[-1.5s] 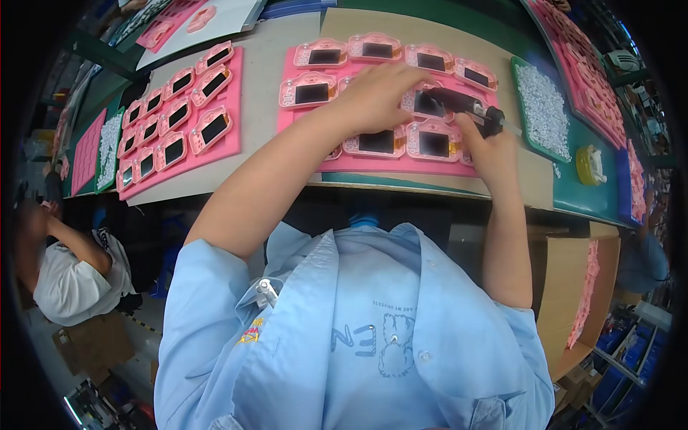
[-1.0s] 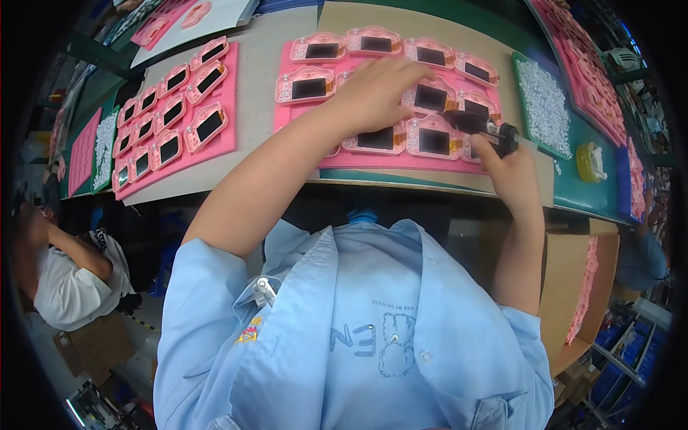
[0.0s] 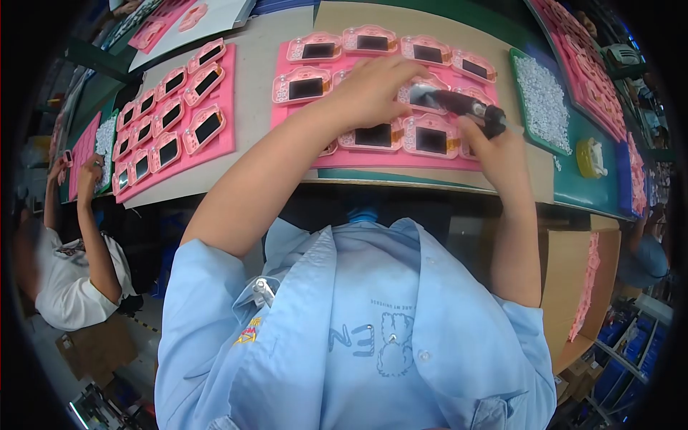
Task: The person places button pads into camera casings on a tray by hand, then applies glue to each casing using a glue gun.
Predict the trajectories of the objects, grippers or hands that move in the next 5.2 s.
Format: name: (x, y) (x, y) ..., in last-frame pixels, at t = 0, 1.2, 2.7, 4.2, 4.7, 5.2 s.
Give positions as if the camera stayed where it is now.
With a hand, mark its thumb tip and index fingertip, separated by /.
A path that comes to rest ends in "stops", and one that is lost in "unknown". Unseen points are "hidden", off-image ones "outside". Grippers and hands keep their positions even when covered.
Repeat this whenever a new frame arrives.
black hot glue gun: (473, 110) (520, 123) (541, 125) (339, 27) (345, 37) (348, 43)
left hand: (407, 108)/(426, 73) (468, 120)/(492, 88) (454, 95)/(471, 58) (302, 63)/(298, 29) stops
right hand: (461, 123)/(469, 123) (508, 127)/(510, 128) (540, 131)/(525, 134) (321, 39)/(353, 56) (326, 51)/(358, 58) (334, 60)/(359, 55)

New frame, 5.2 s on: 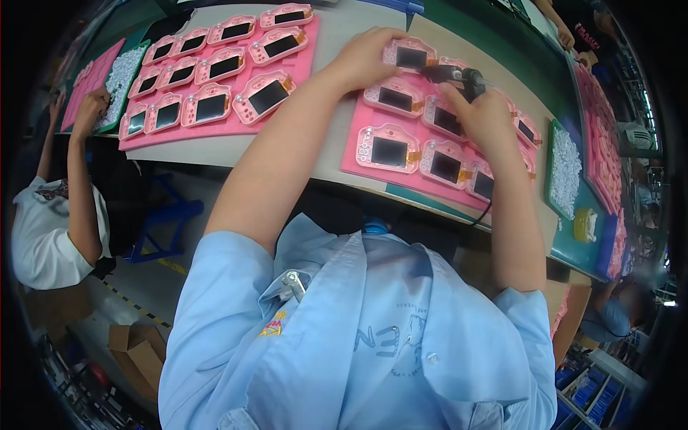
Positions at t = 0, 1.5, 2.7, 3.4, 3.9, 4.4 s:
black hot glue gun: (457, 77) (500, 89) (503, 105) (554, 130) (538, 128) (531, 121)
left hand: (400, 71)/(404, 37) (447, 87)/(467, 59) (446, 86)/(462, 60) (480, 106)/(499, 78) (490, 114)/(509, 91) (488, 113)/(505, 91)
right hand: (443, 89)/(456, 90) (488, 92)/(491, 108) (490, 111)/(499, 121) (547, 130)/(534, 137) (527, 129)/(523, 139) (520, 124)/(523, 132)

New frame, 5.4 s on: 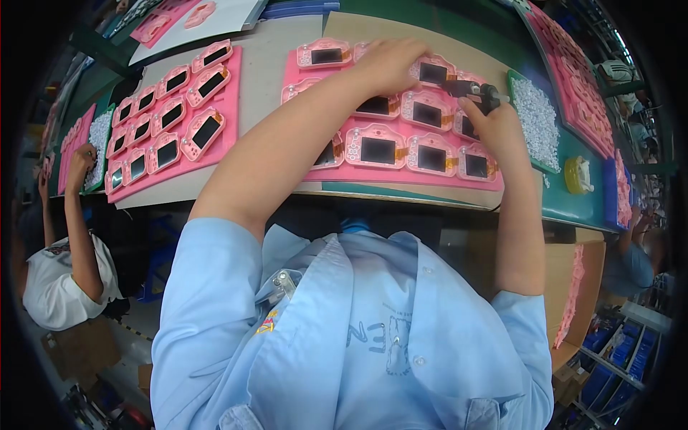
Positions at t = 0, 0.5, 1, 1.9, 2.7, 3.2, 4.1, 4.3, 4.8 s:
black hot glue gun: (475, 91) (468, 83) (535, 108) (519, 101) (523, 113) (521, 117) (553, 145) (587, 172) (587, 178)
left hand: (418, 83)/(428, 54) (418, 83)/(428, 54) (463, 93)/(471, 65) (463, 97)/(478, 73) (462, 97)/(476, 72) (461, 98)/(476, 74) (466, 101)/(481, 72) (426, 100)/(437, 72) (324, 120)/(330, 97)
right hand: (461, 99)/(474, 109) (456, 95)/(473, 97) (524, 109)/(514, 112) (500, 102)/(503, 110) (505, 117)/(508, 124) (504, 121)/(506, 126) (559, 150)/(543, 149) (595, 174)/(586, 168) (591, 177)/(584, 188)

